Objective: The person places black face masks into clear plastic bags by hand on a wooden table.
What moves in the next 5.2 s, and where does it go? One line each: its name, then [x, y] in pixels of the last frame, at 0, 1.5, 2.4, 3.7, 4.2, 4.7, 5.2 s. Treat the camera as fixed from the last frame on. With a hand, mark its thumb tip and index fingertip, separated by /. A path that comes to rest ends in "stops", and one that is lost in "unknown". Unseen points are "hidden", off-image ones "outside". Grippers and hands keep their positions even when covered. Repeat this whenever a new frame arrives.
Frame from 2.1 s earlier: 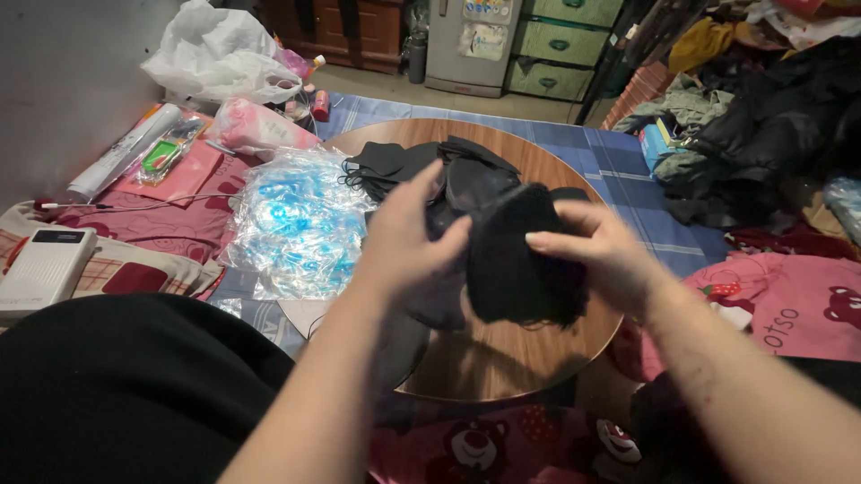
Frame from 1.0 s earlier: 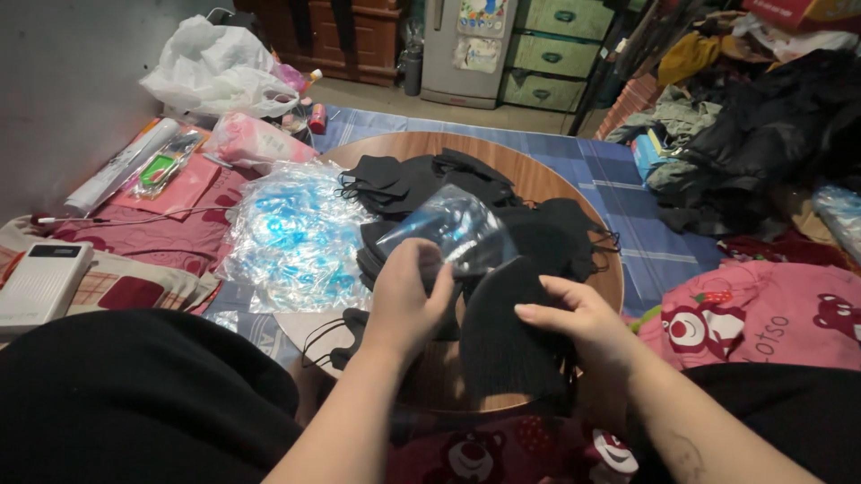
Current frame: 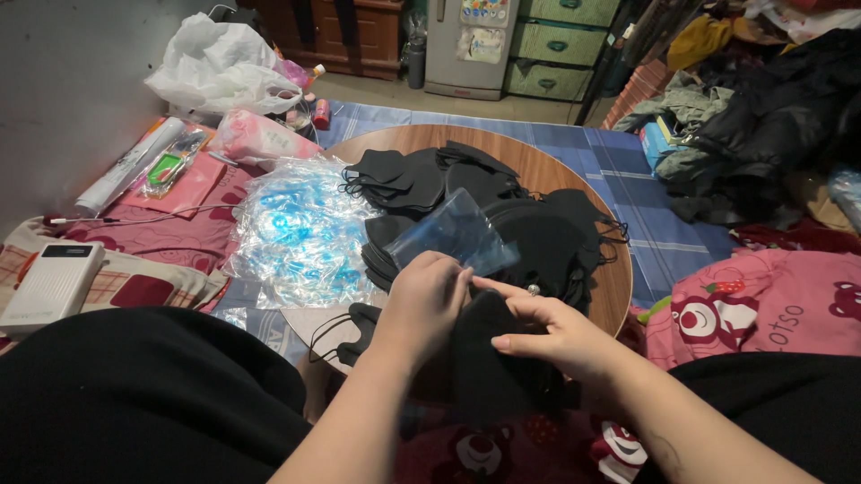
stack of black face masks: [503, 358] [502, 366] [499, 354] [536, 318] [539, 325] [538, 317] hidden
clear plastic bag: [452, 239] [442, 251] [450, 253] [462, 246] [471, 246] [470, 248] [476, 264]
left hand: [470, 278]/[464, 280] [456, 267]/[464, 281] [481, 267]/[491, 284] [519, 273]/[524, 278] [529, 278]/[536, 278] [533, 278]/[542, 279] [563, 294]/[565, 293]
right hand: [494, 345]/[501, 344] [495, 350]/[474, 326] [488, 340]/[481, 329] [528, 272]/[513, 286] [529, 271]/[536, 280] [531, 278]/[528, 277] [531, 272]/[518, 270]

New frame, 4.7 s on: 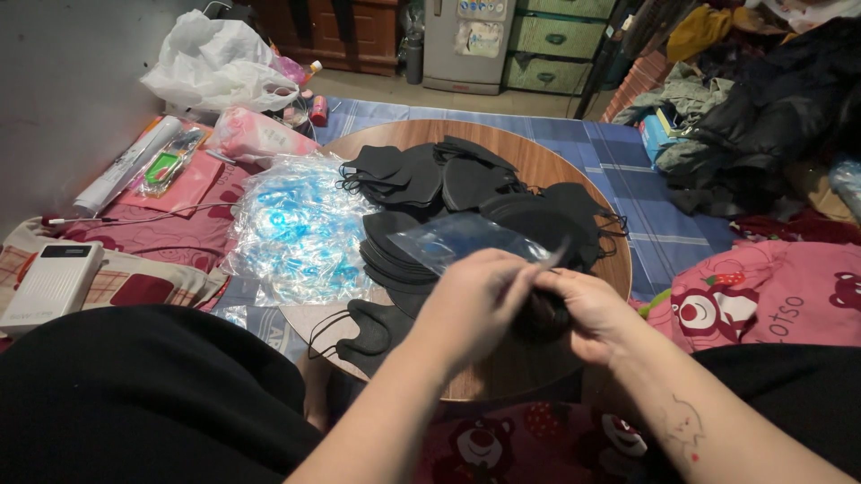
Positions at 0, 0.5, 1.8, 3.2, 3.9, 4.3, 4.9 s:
stack of black face masks: [538, 312] hidden [495, 297] [496, 266] [453, 217] [460, 228] [510, 245]
clear plastic bag: [468, 243] [474, 260] [513, 294] [499, 266] [451, 217] [460, 226] [513, 240]
left hand: [532, 273]/[541, 274] [562, 289]/[564, 288] [496, 269]/[481, 293] [460, 248]/[460, 259] [397, 224]/[420, 225] [414, 233]/[434, 236] [451, 235]/[462, 248]
right hand: [530, 273]/[527, 272] [530, 267]/[517, 265] [511, 288]/[512, 262] [605, 216]/[578, 238] [548, 249]/[543, 253] [533, 259]/[529, 264] [540, 244]/[538, 240]

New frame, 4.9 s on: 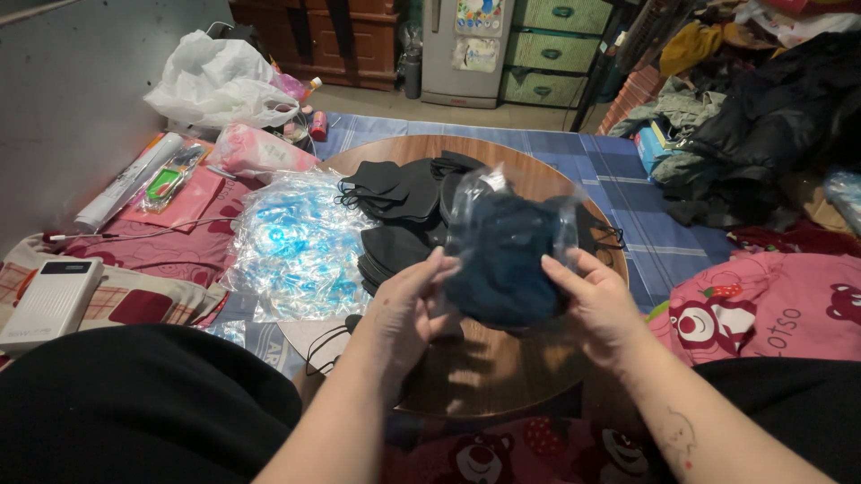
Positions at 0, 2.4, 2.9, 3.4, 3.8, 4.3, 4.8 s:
left hand: [450, 249]/[461, 261] [395, 240]/[411, 243] [396, 248]/[412, 252] [407, 263]/[418, 268] [426, 291]/[434, 296] [458, 299]/[452, 302] [461, 296]/[453, 303]

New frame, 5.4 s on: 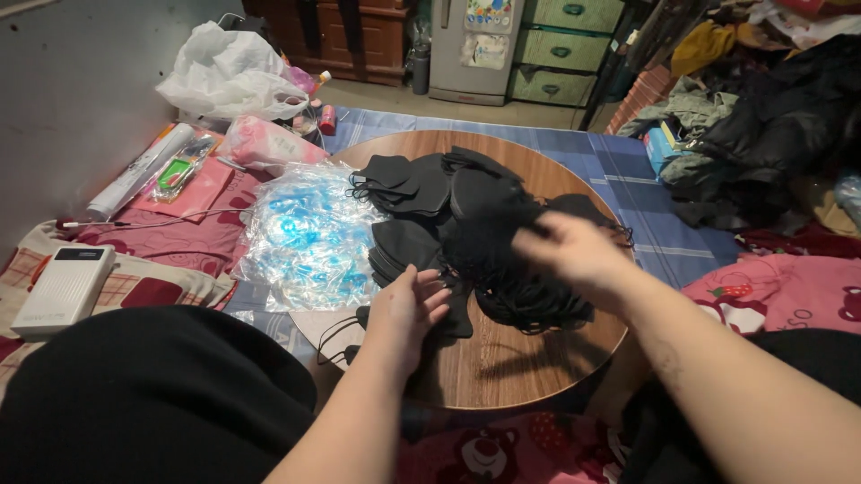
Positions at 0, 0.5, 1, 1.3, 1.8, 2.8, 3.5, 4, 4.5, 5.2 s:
black face mask: [495, 247] [483, 317] [475, 290] [471, 294] [487, 305] [487, 279] [490, 272] hidden hidden hidden
black face mask: hidden [535, 244] [535, 244] [535, 244] [541, 252] [538, 242] [559, 197] [508, 255] [498, 265] [503, 266]
left hand: [415, 265]/[438, 274] [488, 291]/[490, 311] [457, 265]/[450, 282] [462, 276]/[476, 297] [480, 291]/[474, 327] [483, 279]/[492, 304] [477, 264]/[492, 265] [469, 245]/[500, 253] [435, 248]/[482, 261] [493, 270]/[494, 281]
right hand: [515, 237]/[521, 238] [485, 291]/[487, 286] [527, 225]/[537, 220] [529, 256]/[569, 221] [554, 254]/[587, 245] [555, 254]/[585, 243] [541, 190]/[527, 183] [476, 248]/[488, 252] [471, 251]/[485, 256] [472, 256]/[490, 261]

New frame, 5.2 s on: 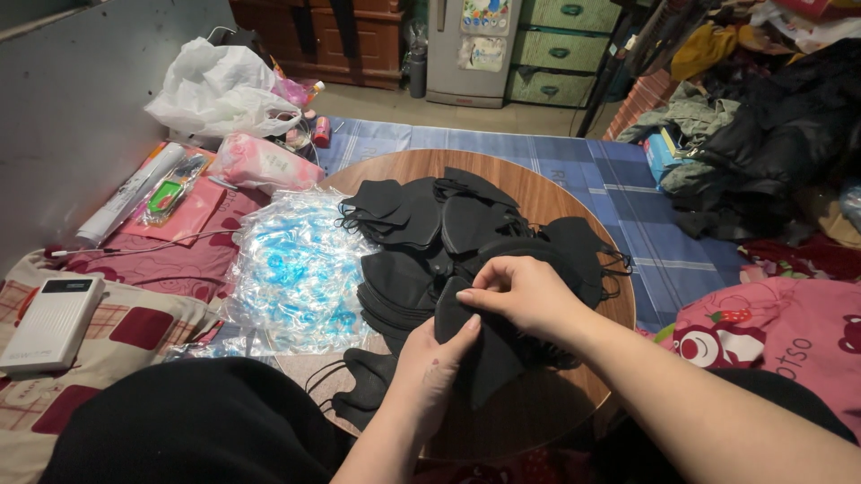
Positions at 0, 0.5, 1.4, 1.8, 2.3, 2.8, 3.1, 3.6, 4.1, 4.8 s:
black face mask: [482, 342] [481, 343] [450, 311] [443, 314] [450, 319] [454, 322] [455, 322] [460, 322] hidden hidden
black face mask: [579, 247] [579, 247] [579, 247] [579, 247] [579, 247] [562, 245] [563, 237] [511, 222] [463, 329] [458, 328]
left hand: [480, 317]/[483, 323] [478, 319]/[481, 325] [435, 297]/[449, 293] [425, 300]/[439, 296] [435, 304]/[452, 300] [439, 308]/[456, 302] [441, 307]/[457, 301] [449, 308]/[465, 308] [441, 284]/[479, 293] [417, 281]/[463, 292]
right hand: [460, 297]/[479, 302] [458, 297]/[478, 303] [497, 281]/[488, 277] [591, 258]/[597, 253] [585, 259]/[585, 260] [579, 244]/[575, 236] [571, 247]/[578, 226] [545, 207]/[552, 160] [470, 320]/[455, 262] [461, 294]/[451, 279]

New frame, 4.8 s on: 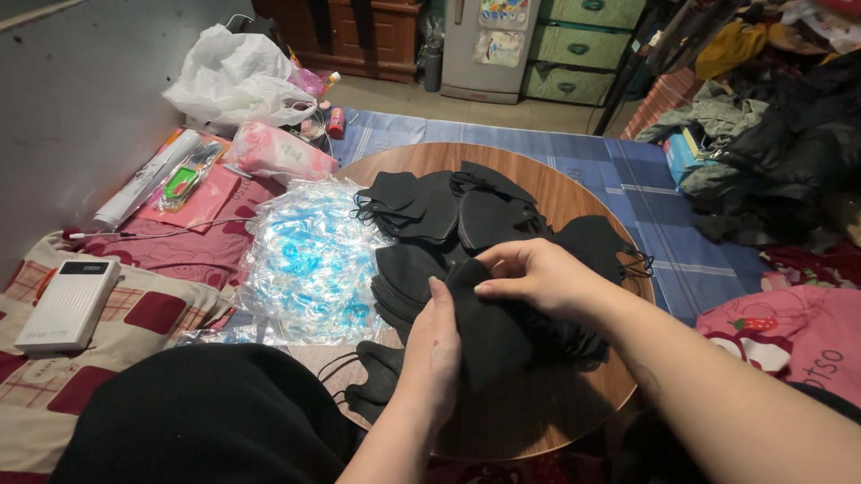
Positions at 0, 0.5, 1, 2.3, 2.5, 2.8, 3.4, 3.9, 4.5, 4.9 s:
black face mask: [484, 325] [487, 330] [488, 329] [462, 307] [466, 313] stops
black face mask: [546, 283] [546, 283] [546, 283] [546, 283] [546, 283] [546, 283] [542, 281] [541, 277] [542, 277] [547, 262]
left hand: [434, 276]/[480, 288] [483, 295]/[487, 284] [486, 301]/[488, 286] [444, 292]/[453, 289] [446, 294]/[455, 292] [448, 296]/[459, 296] [452, 299]/[463, 299] stops
right hand: [478, 291]/[467, 276] [476, 292]/[474, 273] [475, 296]/[475, 276] [537, 267]/[552, 260] [561, 288]/[610, 257] [559, 286]/[606, 298] [563, 286]/[587, 262] [559, 286]/[589, 260] [571, 284]/[585, 268] [574, 248]/[591, 236]

